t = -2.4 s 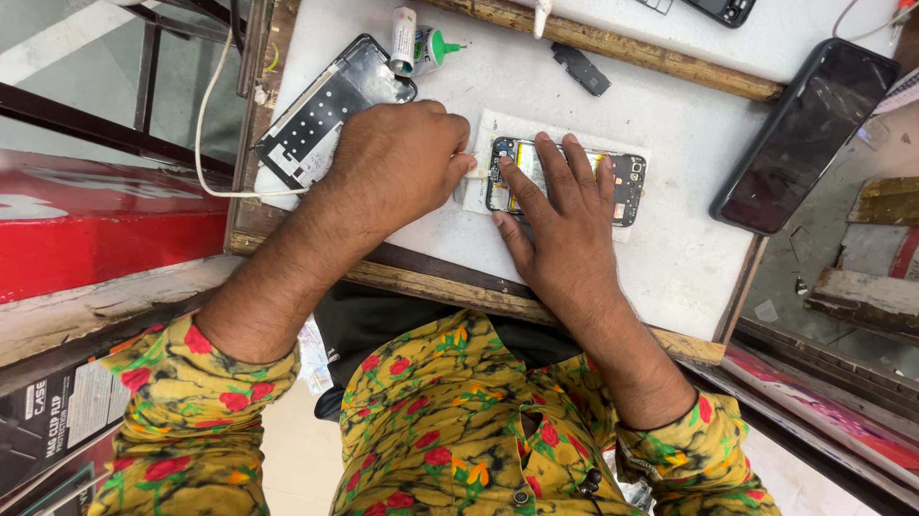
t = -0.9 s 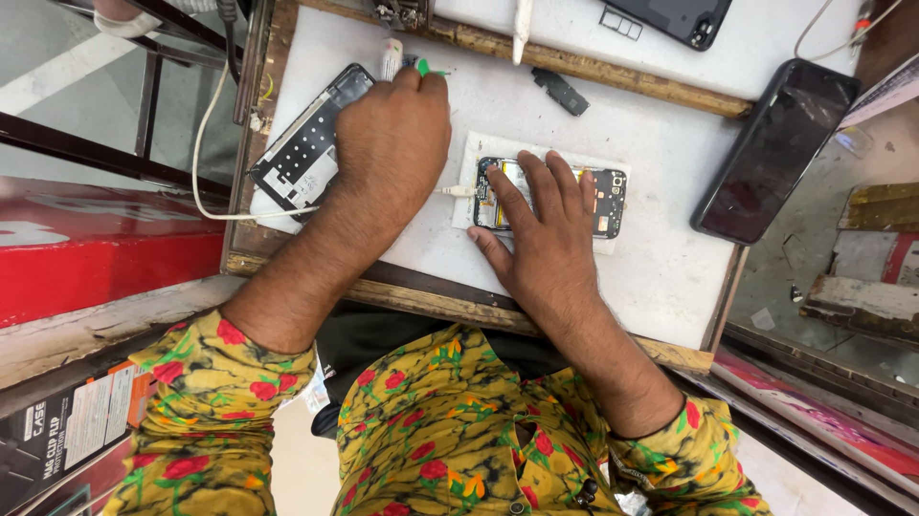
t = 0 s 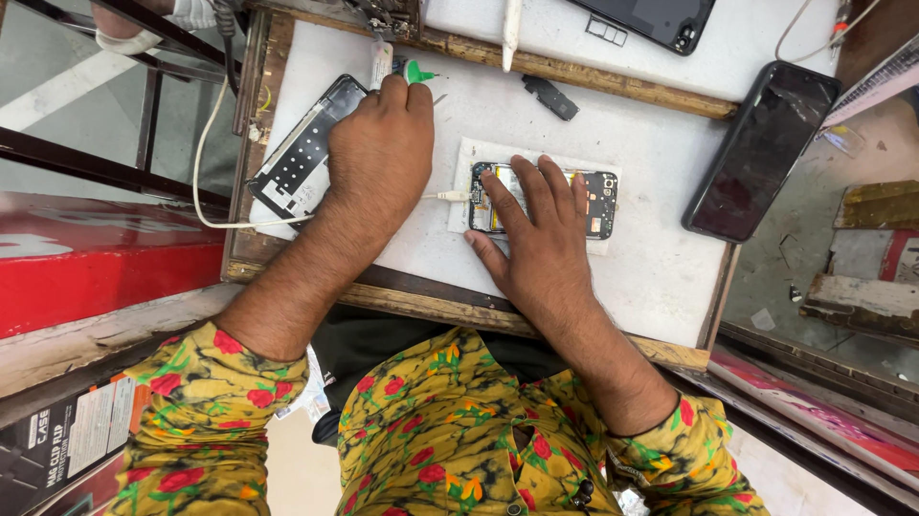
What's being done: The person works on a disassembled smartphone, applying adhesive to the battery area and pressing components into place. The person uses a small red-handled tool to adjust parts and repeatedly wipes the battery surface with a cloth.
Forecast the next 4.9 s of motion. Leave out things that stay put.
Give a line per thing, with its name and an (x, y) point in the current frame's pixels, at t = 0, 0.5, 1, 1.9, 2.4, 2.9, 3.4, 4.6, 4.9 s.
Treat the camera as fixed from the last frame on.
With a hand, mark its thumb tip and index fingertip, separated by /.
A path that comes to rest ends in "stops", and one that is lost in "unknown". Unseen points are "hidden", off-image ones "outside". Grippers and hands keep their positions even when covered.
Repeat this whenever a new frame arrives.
small black speaker cover module: (550, 97) (550, 97) (546, 104) (540, 116) (541, 128) (542, 143) (543, 159) (568, 109) (469, 141)
thin metal blade: (438, 100) (484, 87) (483, 96) stops
left hand: (414, 119)/(409, 105) (459, 111)/(456, 100) (538, 129)/(546, 105) (544, 101)/(559, 92) (573, 220)/(564, 211) (553, 149)/(551, 118) (538, 173)/(550, 140) (540, 136)/(571, 97) (456, 167)/(483, 153)
right hand: (470, 239)/(487, 177) (470, 240)/(487, 178) (474, 239)/(496, 189) (479, 248)/(494, 186) (508, 318)/(530, 274) (492, 262)/(512, 208) (592, 192)/(603, 147) (584, 123)/(588, 115) (573, 133)/(590, 132)

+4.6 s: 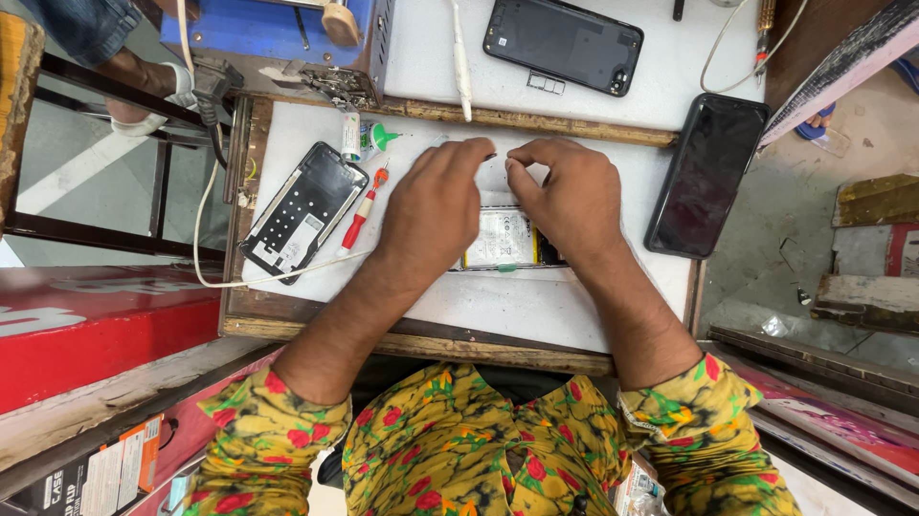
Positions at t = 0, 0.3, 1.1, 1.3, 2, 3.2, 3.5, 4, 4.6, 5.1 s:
small black speaker cover module: (488, 156) (397, 194) (386, 249) (402, 248) (436, 237) (441, 236) (445, 236) (448, 247) (441, 231) (424, 249)
left hand: (468, 181)/(486, 146) (394, 216)/(413, 202) (416, 262)/(409, 214) (437, 252)/(434, 210) (454, 241)/(449, 205) (447, 268)/(450, 215) (447, 270)/(451, 217) (444, 271)/(447, 231) (433, 271)/(446, 234) (440, 302)/(447, 258)
right hand: (510, 165)/(515, 157) (506, 172)/(522, 170) (478, 295)/(471, 269) (477, 299)/(470, 276) (480, 302)/(472, 277) (468, 305)/(457, 269) stops

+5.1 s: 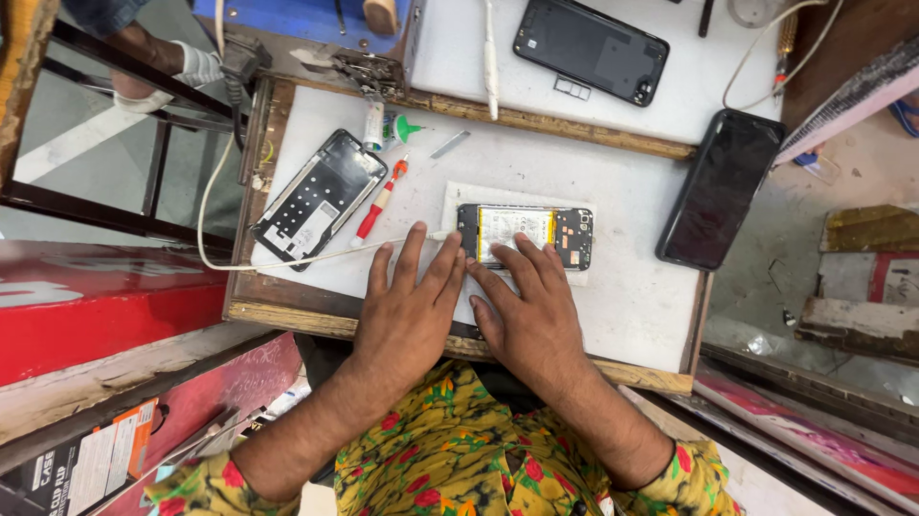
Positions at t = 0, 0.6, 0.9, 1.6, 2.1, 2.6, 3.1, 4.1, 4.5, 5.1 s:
red-handled screwdriver: (381, 201) (381, 201) (381, 201) (375, 199) (366, 202) (438, 260) (437, 254) (431, 271) (383, 256) (439, 180)
left hand: (450, 297)/(460, 253) (440, 301)/(450, 257) (443, 309)/(450, 263) (376, 229)/(350, 214) (352, 222)/(341, 203) (420, 277)/(427, 254) (420, 270)/(429, 249) (417, 289)/(424, 265) (383, 266)/(375, 243) (452, 190)/(420, 130)
right hand: (477, 302)/(472, 262) (477, 279)/(468, 239) (469, 282)/(461, 237) (464, 287)/(465, 242) (471, 280)/(468, 244) (461, 283)/(472, 238) (453, 283)/(466, 237) (456, 307)/(468, 262) (454, 308)/(459, 256) (467, 301)/(466, 247)

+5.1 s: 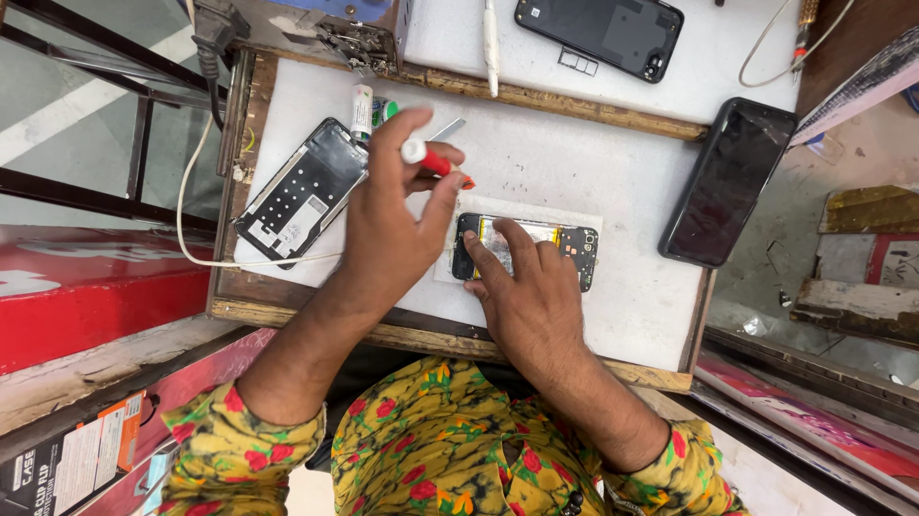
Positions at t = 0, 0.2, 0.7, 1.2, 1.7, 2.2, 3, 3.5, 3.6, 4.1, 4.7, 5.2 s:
red-handled screwdriver: (442, 166) (476, 162) (488, 160) (419, 197) (440, 199) (443, 200) hidden hidden hidden hidden hidden hidden
left hand: (456, 177)/(422, 113) (493, 177)/(478, 101) (498, 172)/(489, 100) (442, 200)/(401, 147) (462, 206)/(423, 150) (466, 204)/(428, 152) (492, 231)/(557, 182) (500, 230)/(551, 176) (493, 222)/(557, 172) (500, 215)/(549, 163) (499, 208)/(543, 155) (503, 216)/(549, 158)
right hand: (470, 293)/(470, 237) (471, 290)/(476, 239) (473, 290)/(479, 239) (476, 290)/(476, 238) (476, 290)/(475, 240) (475, 289)/(476, 239) (482, 287)/(486, 250) (480, 290)/(485, 247) (479, 290)/(485, 251) stops

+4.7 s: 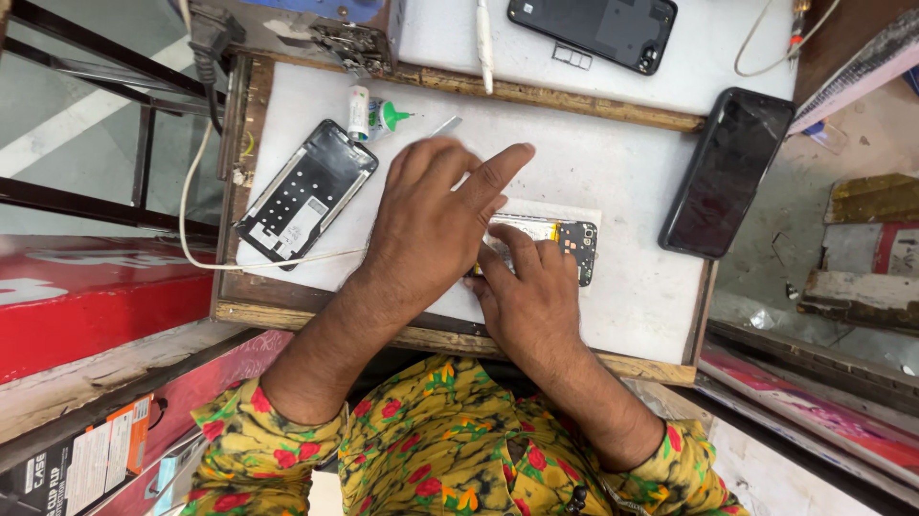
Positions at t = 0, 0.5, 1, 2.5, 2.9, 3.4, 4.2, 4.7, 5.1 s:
red-handled screwdriver: hidden hidden hidden (490, 163) (447, 184) (445, 238) (469, 268) (459, 278) (449, 257)
left hand: (491, 205)/(531, 150) (495, 212)/(538, 153) (490, 219)/(540, 161) (497, 176)/(496, 105) (464, 192)/(425, 116) (462, 247)/(420, 178) (485, 273)/(461, 229) (492, 286)/(495, 250) (496, 285)/(500, 251)
right hand: (475, 287)/(478, 250) (479, 287)/(481, 252) (476, 287)/(480, 253) (476, 285)/(478, 250) (501, 267)/(514, 241) (502, 273)/(506, 265) stops

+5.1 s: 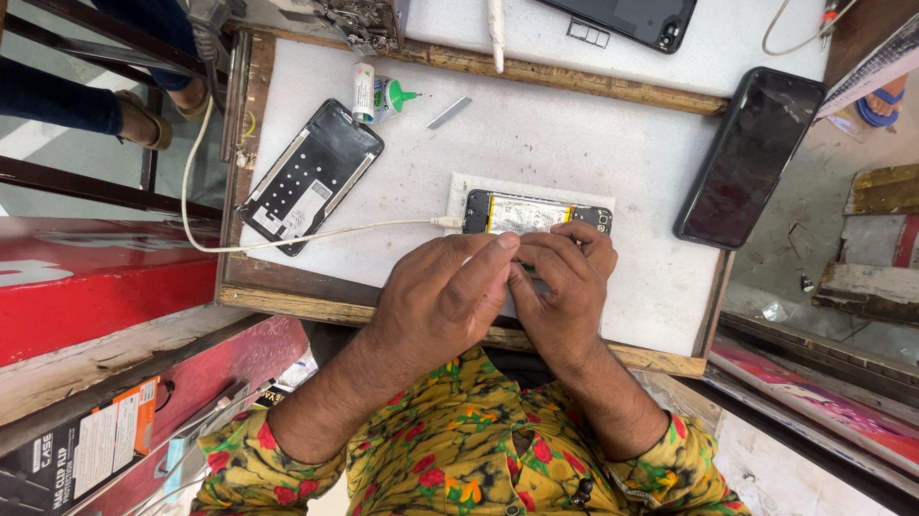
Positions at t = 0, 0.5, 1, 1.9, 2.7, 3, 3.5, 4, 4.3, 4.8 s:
red-handled screwdriver: (455, 240) (443, 213) (455, 198) (437, 258) (474, 266) (476, 252) hidden hidden hidden hidden
left hand: (502, 270)/(508, 234) (464, 215)/(436, 176) (474, 200)/(453, 160) (453, 257)/(422, 235) (466, 291)/(513, 274) (470, 278)/(518, 255) (469, 273)/(511, 239) (469, 277)/(514, 248) (465, 270)/(502, 240) (469, 267)/(503, 239)
right hand: (508, 264)/(514, 250) (503, 254)/(502, 238) (491, 266)/(484, 244) (492, 263)/(481, 238) (494, 266)/(490, 250) (492, 270)/(490, 242) (488, 269)/(491, 245) (488, 268)/(486, 240) (489, 271)/(493, 248) (489, 274)/(492, 251)

